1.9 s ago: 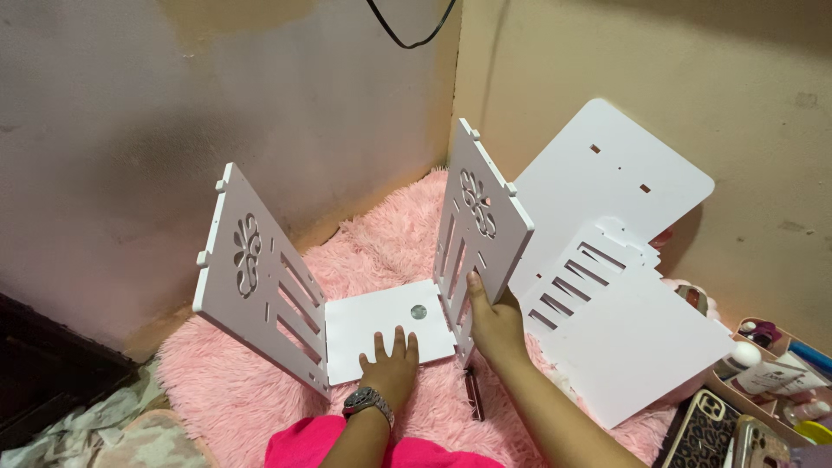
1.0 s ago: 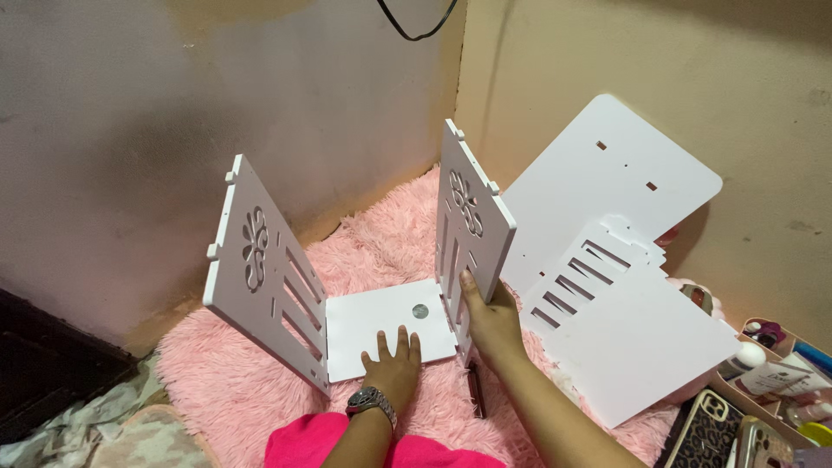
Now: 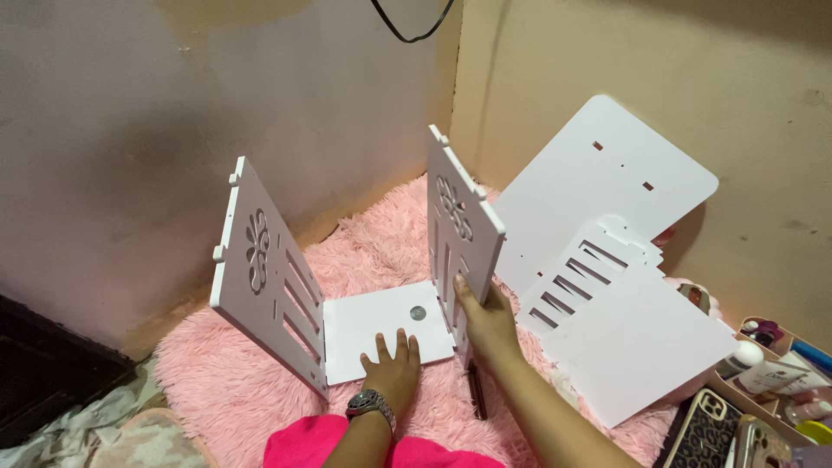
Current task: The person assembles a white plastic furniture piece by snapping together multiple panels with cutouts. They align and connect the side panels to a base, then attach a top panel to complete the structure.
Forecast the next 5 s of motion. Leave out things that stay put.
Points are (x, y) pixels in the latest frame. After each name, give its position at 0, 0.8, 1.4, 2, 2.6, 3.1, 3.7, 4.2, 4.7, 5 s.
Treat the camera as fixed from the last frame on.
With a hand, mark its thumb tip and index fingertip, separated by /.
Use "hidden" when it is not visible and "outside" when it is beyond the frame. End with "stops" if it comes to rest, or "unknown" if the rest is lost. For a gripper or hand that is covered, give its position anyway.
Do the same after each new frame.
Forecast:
white side panel with floral cutout: (458, 241) (463, 240) (469, 237) (474, 240) (459, 241) (459, 241) (478, 240) (483, 236) (474, 241) (471, 239)
right hand: (459, 279)/(461, 277) (464, 276)/(465, 274) (469, 272)/(474, 275) (473, 273)/(469, 280) (459, 277)/(461, 277) (459, 279)/(457, 275) (475, 275)/(478, 273) (481, 273)/(477, 271) (474, 279)/(477, 274) (470, 278)/(472, 272)

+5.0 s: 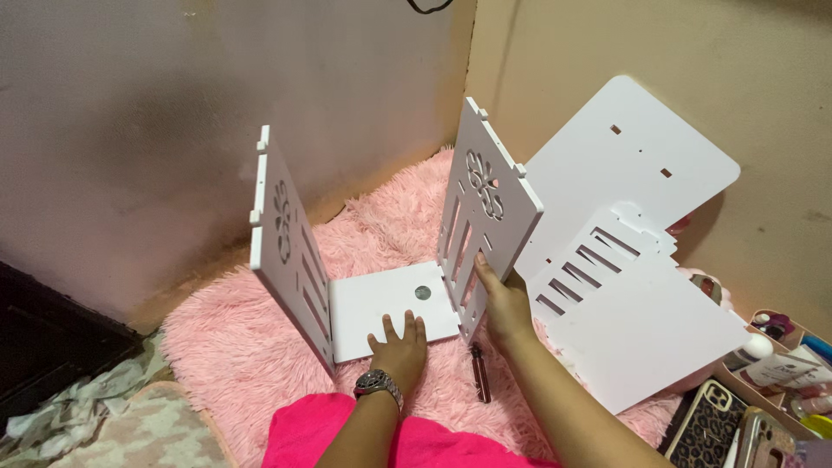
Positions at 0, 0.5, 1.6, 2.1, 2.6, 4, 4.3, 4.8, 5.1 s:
white side panel with floral cutout: (482, 218) (471, 222) (473, 224) (480, 225) (484, 232) (467, 234) stops
white side panel with floral cutout: (293, 251) (293, 251) (293, 251) (293, 251) (291, 263) (304, 249) stops
left hand: (409, 358)/(417, 317) (408, 360)/(416, 317) (414, 343)/(422, 304) (426, 286)/(418, 255) (305, 202)/(272, 169) (287, 220)/(277, 189) (286, 220)/(277, 189) (293, 219)/(285, 190) (295, 211)/(286, 189)
right hand: (481, 258)/(482, 252) (471, 264)/(473, 260) (459, 278)/(470, 267) (476, 254)/(486, 228) (492, 218)/(516, 170) (484, 215)/(491, 176) (480, 215)/(487, 176) (476, 214)/(483, 176) (468, 214)/(479, 178)

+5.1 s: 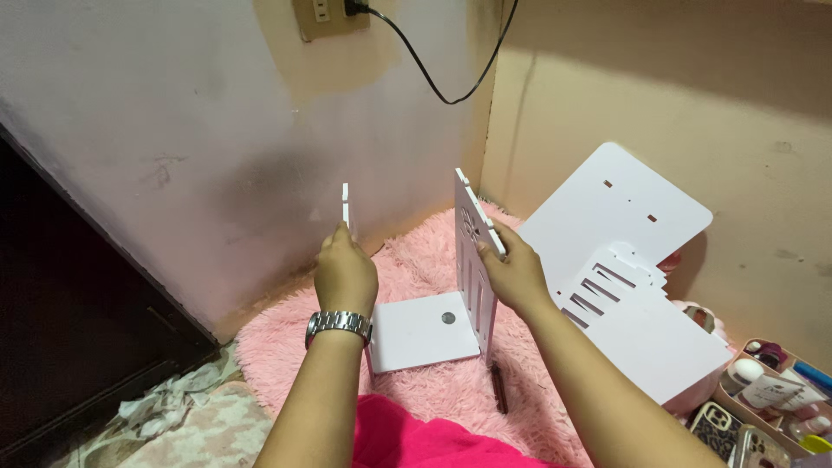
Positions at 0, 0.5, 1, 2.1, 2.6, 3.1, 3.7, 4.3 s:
plain white shelf panel: (654, 344) (654, 344) (654, 344) (654, 344) (654, 344) (654, 344) (664, 360) (660, 356)
left hand: (350, 238)/(344, 223) (368, 246)/(328, 233) (420, 261)/(380, 226) (580, 321)/(561, 307) (590, 315)/(587, 317) (603, 313)/(598, 321) (631, 317)/(609, 307) (632, 316)/(596, 305)
right hand: (478, 243)/(487, 216) (482, 277)/(490, 262) (486, 304)/(503, 272) (609, 327)/(614, 314) (665, 343)/(667, 335) (703, 360)/(709, 357) (714, 381)/(723, 382) (716, 371)/(701, 363)

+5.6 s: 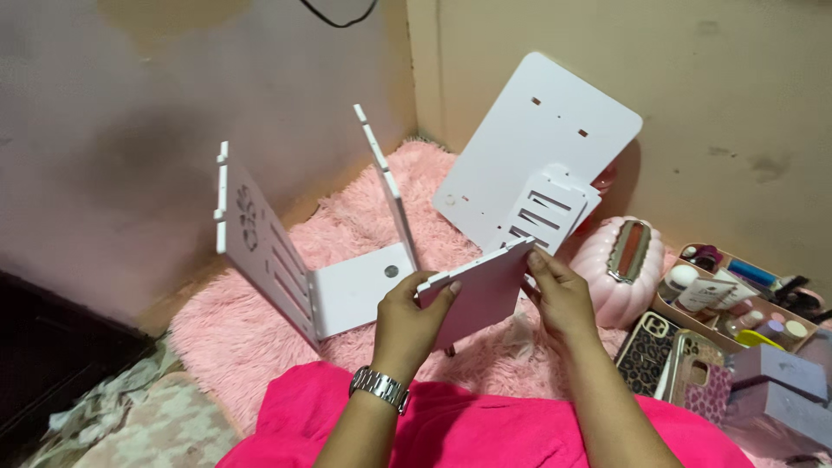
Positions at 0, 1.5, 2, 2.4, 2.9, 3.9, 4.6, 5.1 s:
plain white shelf panel: (478, 294) (403, 339) (390, 348) (380, 349) (377, 345) (384, 346) stops
crumpled white wipe: (523, 338) (516, 349) (490, 334) (399, 326) (385, 320) (367, 311) (432, 344) (379, 331)
left hand: (454, 289)/(442, 281) (386, 340)/(381, 333) (364, 354)/(359, 321) (356, 356)/(350, 322) (347, 342)/(352, 316) (352, 345)/(355, 320) stops
right hand: (536, 259)/(526, 248) (523, 352)/(513, 325) (490, 330)/(485, 319) (408, 325)/(402, 312) (396, 338)/(390, 314) (381, 340)/(369, 308) (443, 348)/(437, 322) (388, 356)/(380, 326)

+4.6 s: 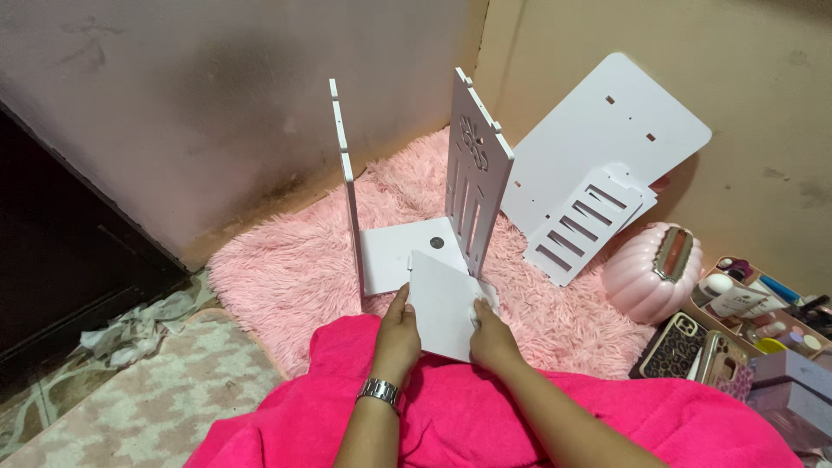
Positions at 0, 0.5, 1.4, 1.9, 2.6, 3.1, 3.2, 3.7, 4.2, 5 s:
crumpled white wipe: (476, 316) (439, 293) (473, 312) (431, 284) (472, 311) (432, 278) (434, 274) (464, 306) (437, 292) (481, 312)
right hand: (482, 322)/(477, 298) (438, 319)/(433, 290) (479, 326)/(475, 300) (433, 313)/(426, 280) (478, 324)/(473, 297) (436, 306)/(425, 275) (439, 301)/(428, 270) (471, 319)/(470, 290) (435, 324)/(434, 289) (487, 328)/(481, 298)

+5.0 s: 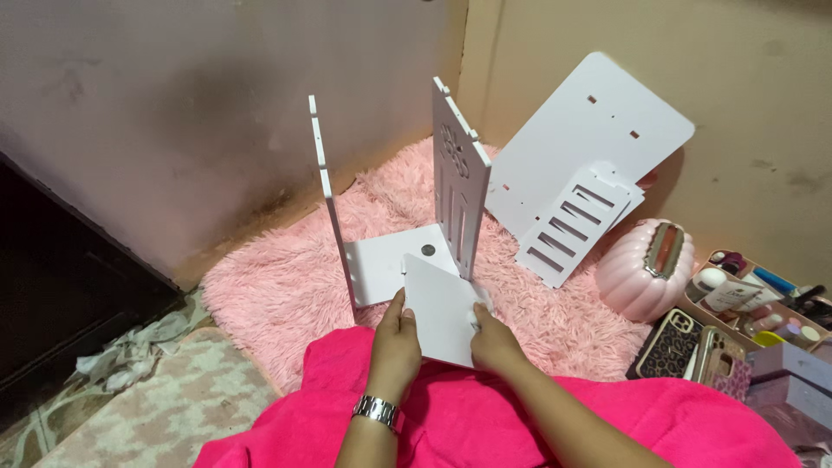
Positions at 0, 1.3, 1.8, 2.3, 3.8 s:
plain white shelf panel: (443, 309) (557, 280) (569, 266) (574, 257) (566, 260)
crumpled white wipe: (477, 317) (576, 324) (596, 331) stops
left hand: (409, 310)/(407, 289) (560, 235)/(563, 235) (583, 207)/(584, 205) (582, 201)/(586, 200) (376, 281)/(340, 297)
right hand: (484, 332)/(478, 302) (576, 298)/(570, 287) (603, 252)/(595, 264) (607, 242)/(600, 258) (442, 269)/(461, 239)

